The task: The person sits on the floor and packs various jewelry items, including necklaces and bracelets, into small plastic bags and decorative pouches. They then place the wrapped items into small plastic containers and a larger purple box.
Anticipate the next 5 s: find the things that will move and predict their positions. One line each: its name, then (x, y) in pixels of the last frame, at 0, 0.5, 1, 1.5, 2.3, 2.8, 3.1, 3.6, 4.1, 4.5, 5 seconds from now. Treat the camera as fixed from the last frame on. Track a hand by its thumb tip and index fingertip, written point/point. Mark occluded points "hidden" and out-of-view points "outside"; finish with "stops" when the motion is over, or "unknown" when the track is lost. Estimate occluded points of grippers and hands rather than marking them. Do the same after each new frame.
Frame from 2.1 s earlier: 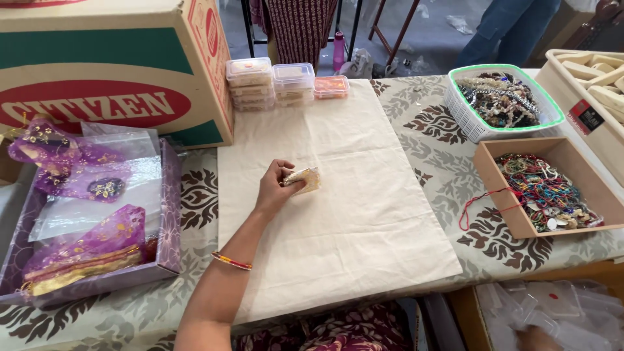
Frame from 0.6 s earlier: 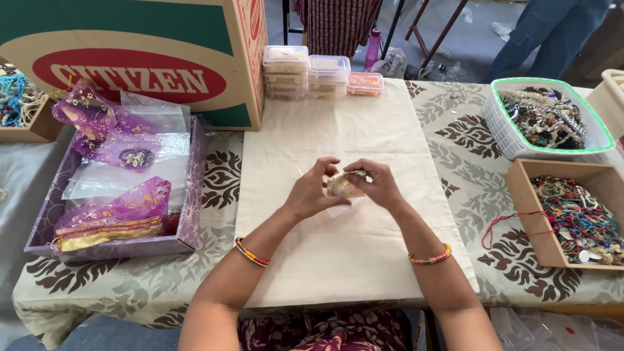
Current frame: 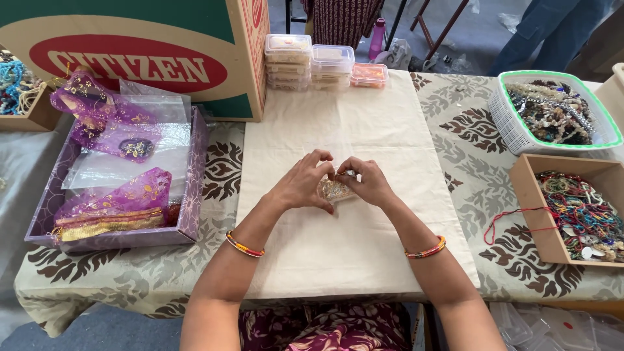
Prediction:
small packet of gold jewelry: (336, 188) (339, 183) (339, 182) (337, 178) (335, 171) (334, 173) hidden hidden hidden hidden hidden
clear plastic container with red dot on lid: (337, 192) (339, 185) (338, 184) (339, 179) (336, 165) (336, 169) (342, 145) (332, 39) stops
left hand: (331, 214)/(331, 175) (337, 203)/(328, 183) (327, 183)/(318, 150) (330, 189)/(336, 158) (326, 171)/(327, 152) (323, 170)/(331, 158) (329, 172)/(316, 130) (329, 177)/(326, 154) (330, 179)/(326, 156) (300, 171)/(290, 144) (64, 158)/(40, 148)
right hand: (339, 178)/(340, 172) (347, 180)/(351, 175) (349, 188)/(360, 137) (346, 184)/(358, 138) (353, 167)/(353, 149) (354, 167)/(346, 153) (358, 151)/(358, 139) (345, 58)/(345, 41) (337, 69)/(340, 51) (339, 156)/(343, 147) (350, 167)/(353, 156)

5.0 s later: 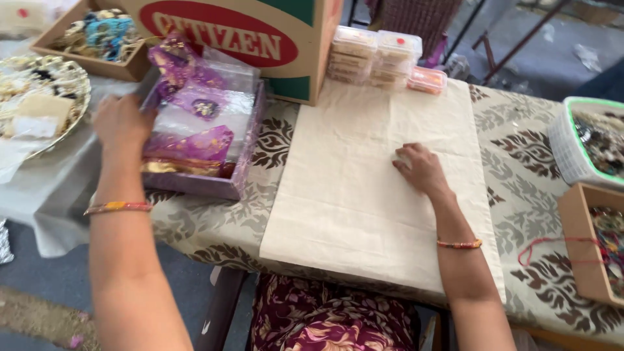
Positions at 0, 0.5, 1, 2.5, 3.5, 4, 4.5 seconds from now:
red string necklace: hidden hidden hidden (361, 187) (352, 176) (362, 182) (360, 160)
dark string necklace: hidden hidden hidden (355, 185) (354, 189) (448, 154) hidden
left hand: (154, 112)/(138, 101) (299, 131)/(299, 111) (371, 177)/(370, 164) (363, 156)/(367, 150) (354, 143)/(360, 141) (378, 171)/(380, 172) (365, 188)/(356, 183)
right hand: (395, 163)/(399, 152) (613, 181)/outside outside (379, 179)/(379, 175) (372, 187)/(372, 180) (502, 139)/(507, 130) (591, 168)/outside

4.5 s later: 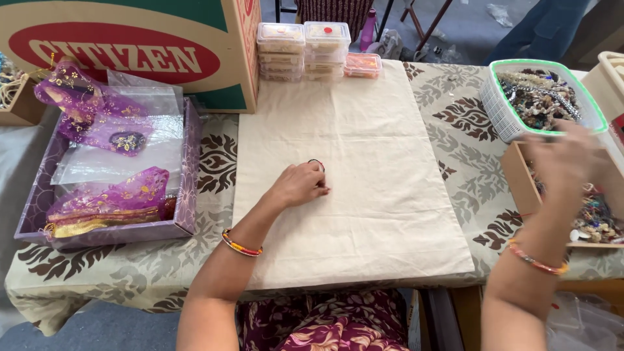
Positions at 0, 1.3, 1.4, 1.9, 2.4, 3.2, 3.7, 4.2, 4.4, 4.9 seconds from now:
red string necklace: (318, 168) (320, 169) (318, 175) (331, 192) (318, 167) (332, 169) (330, 170) (329, 160) (329, 162) (329, 168)
left hand: (328, 196)/(318, 191) (320, 152)/(328, 147) (319, 156)/(323, 150) (330, 167)/(335, 169) (317, 152)/(324, 149) (331, 164)/(335, 166) (326, 175)/(328, 170) (328, 164)/(332, 156) (329, 169)/(331, 158) (325, 171)/(328, 170)
right hand: (527, 141)/(553, 129) (331, 169)/(329, 175) (332, 170)/(331, 173) (337, 169)/(339, 161) (325, 178)/(321, 176) (339, 168)/(341, 163) (339, 167)/(340, 166) (330, 172)/(336, 170) (332, 173)/(338, 169) (332, 172)/(333, 160)

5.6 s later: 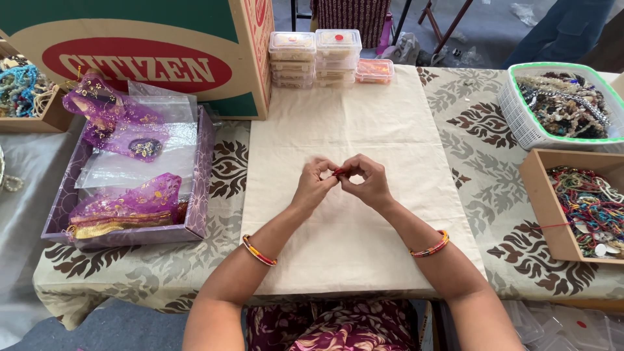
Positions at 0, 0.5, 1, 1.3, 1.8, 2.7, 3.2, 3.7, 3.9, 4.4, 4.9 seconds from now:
red string necklace: (339, 173) (347, 170) (348, 170) (349, 171) (347, 172) (344, 172) (341, 175) (342, 178) (343, 175) (338, 168) (350, 160)
clear plastic zip bag: (164, 100) (164, 100) (164, 100) (164, 100) (171, 104) (308, 131) (324, 152) (321, 166) (313, 149) (322, 143) (332, 145)
left hand: (335, 177)/(338, 175) (324, 178)/(314, 145) (158, 165)/(153, 154) (157, 212)/(157, 159) (168, 111)/(173, 96) (330, 161)/(327, 150) (327, 164)/(339, 162) (327, 157)/(330, 149) (325, 164)/(338, 144) (334, 168)/(351, 150) (337, 158)/(337, 133)
right hand: (340, 177)/(342, 169) (349, 169)/(350, 164) (352, 170)/(353, 166) (352, 170)/(353, 166) (351, 172)/(351, 167) (348, 172)/(349, 168) (343, 175)/(337, 165) (343, 175)/(343, 173) (346, 174)/(344, 170) (347, 168)/(342, 165) (349, 163)/(349, 158)

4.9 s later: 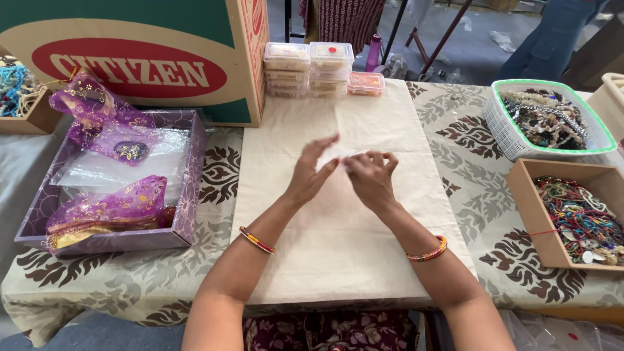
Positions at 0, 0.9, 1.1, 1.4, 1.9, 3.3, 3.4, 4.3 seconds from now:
red string necklace: (347, 166) (344, 172) (336, 174) (333, 168) (328, 172) (350, 168) (353, 171) (356, 184)
clear plastic zip bag: (330, 151) (344, 142) (339, 144) (344, 131) (357, 152) (366, 145) (368, 147) (354, 158)
left hand: (335, 162)/(335, 138) (321, 151)/(325, 146) (322, 156)/(327, 144) (331, 161)/(331, 156) (332, 163)/(333, 158) (351, 170)/(347, 165) (350, 170)/(347, 157) (350, 175)/(350, 171)
right hand: (347, 168)/(346, 163) (365, 142)/(371, 145) (363, 140)/(366, 141) (366, 136)/(380, 117) (376, 156)/(374, 146) (370, 161)/(368, 155) (368, 162)/(366, 158) (360, 168)/(358, 164)

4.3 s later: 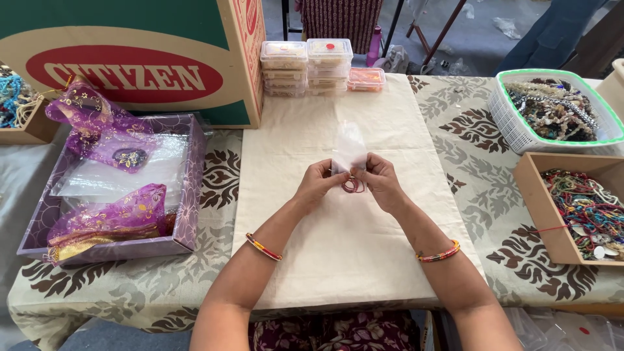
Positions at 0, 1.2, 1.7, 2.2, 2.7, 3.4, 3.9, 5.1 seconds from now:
red string necklace: (353, 183) (341, 177) (350, 182) hidden hidden hidden hidden hidden
clear plastic zip bag: (349, 156) (354, 165) (355, 165) (345, 167) (335, 172) (345, 169) (337, 171) (352, 158)
purple organza pouch with gold trim: (110, 217) (110, 217) (110, 217) (110, 217) (110, 217) (110, 217) (110, 217) (130, 197)
left hand: (346, 174)/(346, 170) (351, 186)/(346, 173) (348, 175)/(343, 173) (339, 171)/(340, 169) (331, 169)/(333, 165) (347, 178)/(345, 165) (329, 166)/(334, 163) (120, 196)/(113, 183)
right hand: (357, 167)/(355, 163) (355, 171)/(354, 165) (363, 160)/(359, 154) (350, 176)/(345, 167) (348, 179)/(341, 171) (355, 169)/(351, 164) (343, 181)/(344, 168) (354, 159)/(357, 155)

